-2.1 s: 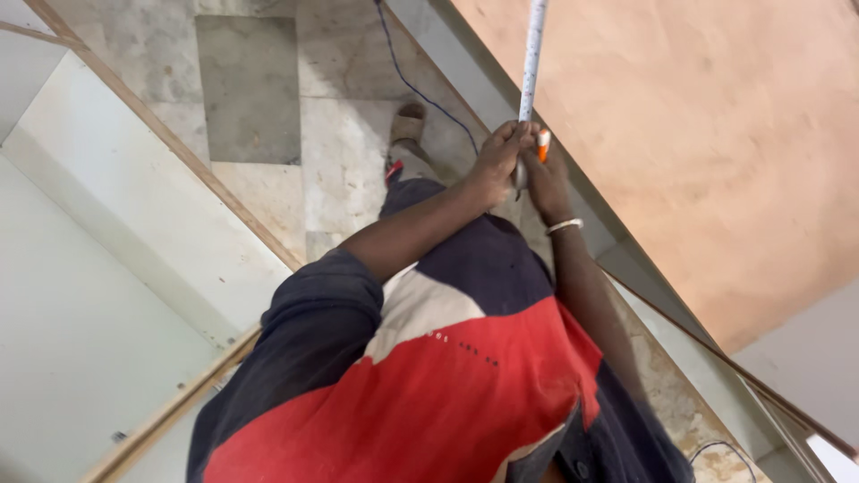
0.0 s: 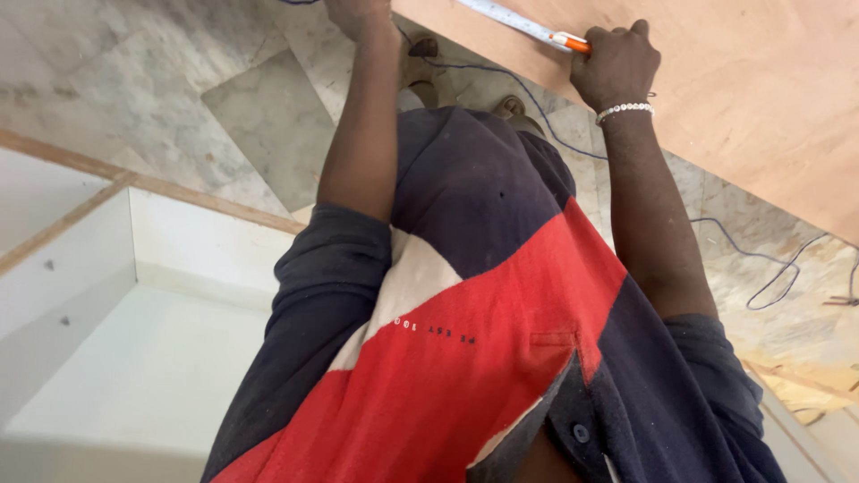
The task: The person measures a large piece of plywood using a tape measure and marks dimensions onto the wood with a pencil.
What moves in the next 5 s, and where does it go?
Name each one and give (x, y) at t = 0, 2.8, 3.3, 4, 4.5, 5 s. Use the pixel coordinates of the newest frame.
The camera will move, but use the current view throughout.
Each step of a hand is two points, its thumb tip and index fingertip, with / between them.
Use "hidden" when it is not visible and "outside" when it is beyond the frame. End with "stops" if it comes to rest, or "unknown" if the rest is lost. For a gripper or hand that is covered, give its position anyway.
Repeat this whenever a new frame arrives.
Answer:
tape measure: (523, 24) (677, 90) (714, 98) (767, 108) (791, 94) (783, 92)
orange and white pen: (572, 43) hidden hidden (695, 188) (773, 200) (747, 197)

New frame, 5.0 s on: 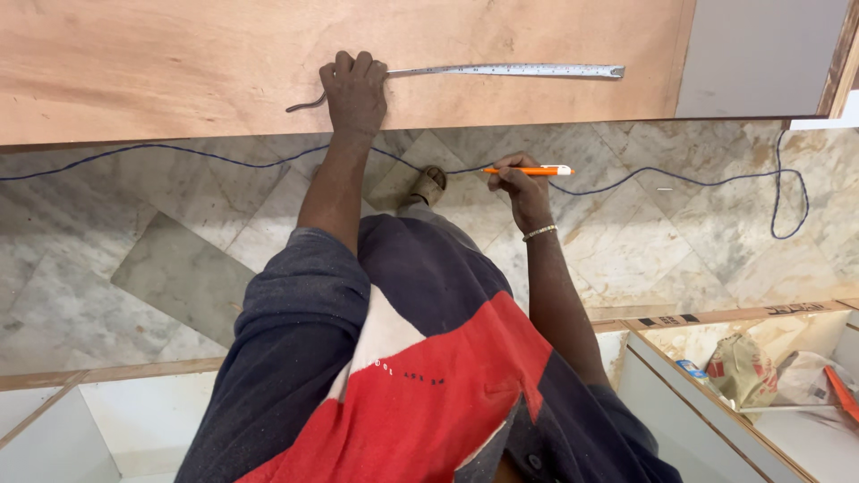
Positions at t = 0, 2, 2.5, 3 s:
tape measure: (483, 70) hidden hidden (529, 101)
orange and white pen: (529, 170) (476, 135) (475, 131) (481, 123)
right hand: (505, 171)/(503, 168) (439, 121)/(448, 126) (442, 118)/(450, 126) (452, 114)/(463, 115)

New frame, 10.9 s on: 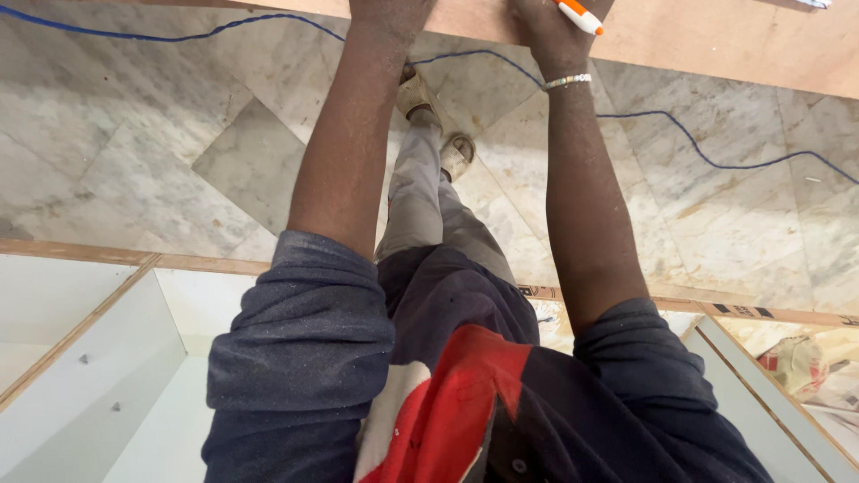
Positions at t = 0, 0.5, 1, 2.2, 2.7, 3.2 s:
tape measure: hidden hidden outside outside (638, 44) outside
orange and white pen: (578, 13) outside (567, 44) (540, 10) (557, 2) outside
right hand: outside/(533, 0) outside (518, 26)/(531, 0) (538, 22)/(548, 17) outside/(544, 1) (564, 10)/(584, 11)

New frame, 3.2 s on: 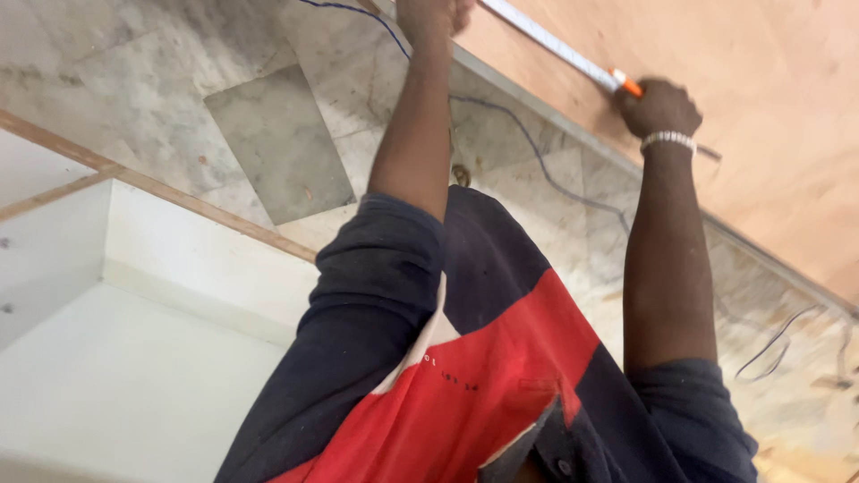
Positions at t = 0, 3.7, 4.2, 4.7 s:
tape measure: (564, 51) hidden (738, 156) (600, 84)
orange and white pen: (627, 85) hidden hidden (641, 103)

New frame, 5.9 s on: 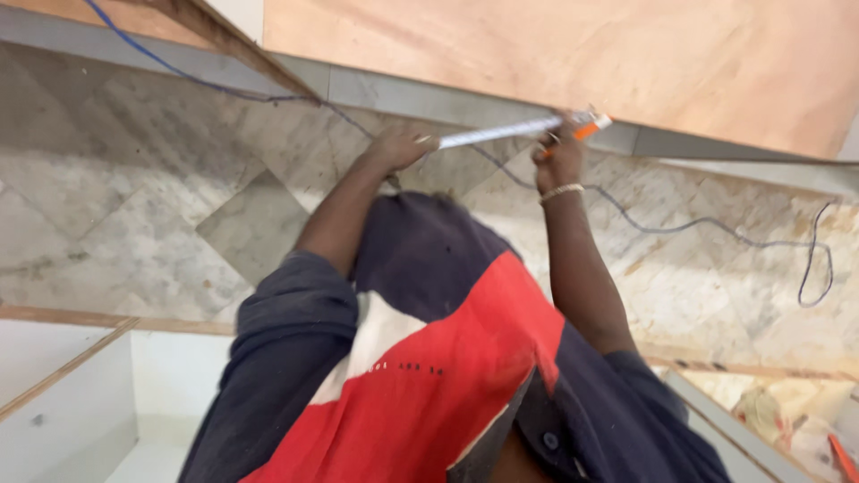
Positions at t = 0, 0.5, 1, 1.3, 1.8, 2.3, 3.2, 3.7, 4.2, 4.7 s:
tape measure: (476, 136) (511, 114) (556, 119) (555, 116) (544, 112) (541, 107) (589, 82) (560, 20) (558, 22) (554, 29)
orange and white pen: (585, 130) (566, 112) (686, 140) (619, 127) (619, 123) (611, 116) (559, 80) (544, 65) (567, 24) outside
left hand: (436, 149)/(427, 143) (433, 141)/(435, 136) (401, 111)/(391, 105) (442, 101)/(429, 100) (460, 95)/(447, 95) (463, 97)/(442, 92) (503, 80)/(492, 79) (516, 88)/(514, 103) (517, 94)/(516, 111) (530, 92)/(524, 102)
right hand: (572, 118)/(559, 115) (543, 100)/(538, 108) (662, 124)/(649, 130) (610, 114)/(601, 116) (608, 112)/(596, 117) (598, 111)/(586, 114) (543, 81)/(540, 94) (524, 72)/(523, 82) (546, 36)/(548, 48) (563, 7)/(568, 22)

